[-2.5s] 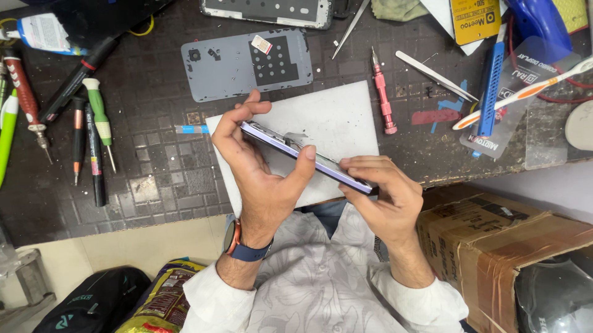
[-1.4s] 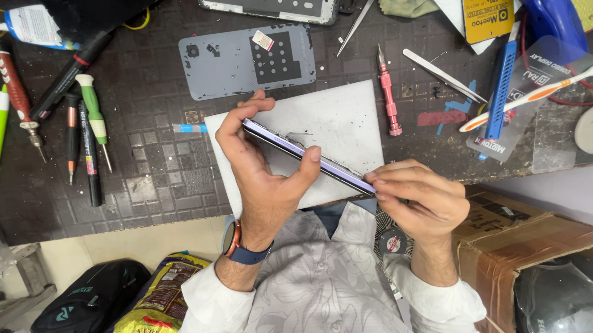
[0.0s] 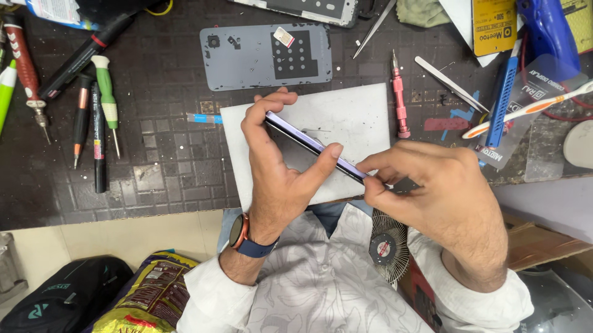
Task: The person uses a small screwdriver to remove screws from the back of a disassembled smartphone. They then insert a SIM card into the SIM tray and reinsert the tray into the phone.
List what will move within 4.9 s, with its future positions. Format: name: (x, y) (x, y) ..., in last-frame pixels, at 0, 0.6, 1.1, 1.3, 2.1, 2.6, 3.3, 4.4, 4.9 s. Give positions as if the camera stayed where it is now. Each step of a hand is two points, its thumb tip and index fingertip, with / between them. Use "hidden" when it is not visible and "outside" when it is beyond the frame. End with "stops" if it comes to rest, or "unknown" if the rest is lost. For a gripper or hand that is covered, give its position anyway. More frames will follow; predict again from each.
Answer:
lavender smartphone with back cover removed: (322, 154) (324, 155) (323, 153) (313, 148) (300, 167) (318, 157) (323, 149) (317, 151) (318, 168)
left hand: (336, 148)/(279, 102) (310, 135)/(279, 107) (310, 135)/(279, 107) (295, 134)/(277, 106) (334, 163)/(270, 99) (342, 158)/(261, 97) (342, 154)/(275, 95) (316, 156)/(264, 90) (230, 158)/(239, 87)
right hand: (369, 178)/(366, 166) (351, 167)/(349, 155) (340, 160)/(349, 158) (325, 153)/(330, 142) (298, 133)/(298, 121) (277, 110)/(278, 96) (270, 113)/(303, 92) (335, 183)/(351, 161) (346, 188)/(352, 196)

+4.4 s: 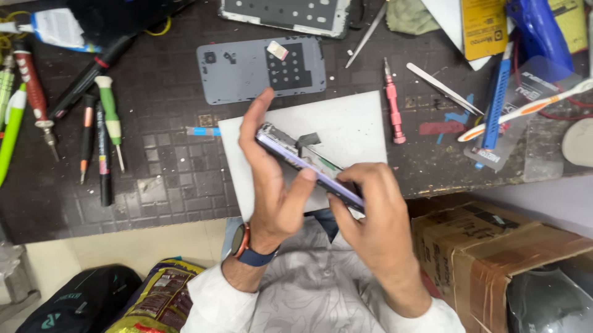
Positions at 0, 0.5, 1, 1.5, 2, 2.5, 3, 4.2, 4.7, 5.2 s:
lavender smartphone with back cover removed: (310, 166) (311, 182) (321, 189) (295, 175) (293, 170) (299, 175) (302, 174) (299, 216) (343, 204) (347, 197)
left hand: (309, 171)/(257, 110) (226, 177)/(234, 109) (190, 191)/(242, 114) (217, 172)/(283, 124) (219, 166)/(290, 122) (225, 162)/(296, 122) (226, 160)/(296, 124) (298, 299)/(305, 159) (383, 247)/(339, 168) (378, 216)/(347, 171)
right hand: (330, 196)/(344, 174) (341, 199)/(346, 208) (347, 202)/(361, 214) (327, 212)/(333, 197) (316, 214)/(335, 168) (323, 213)/(341, 169) (321, 213)/(346, 171) (359, 212)/(387, 173) (361, 236)/(358, 196) (372, 224)/(374, 199)

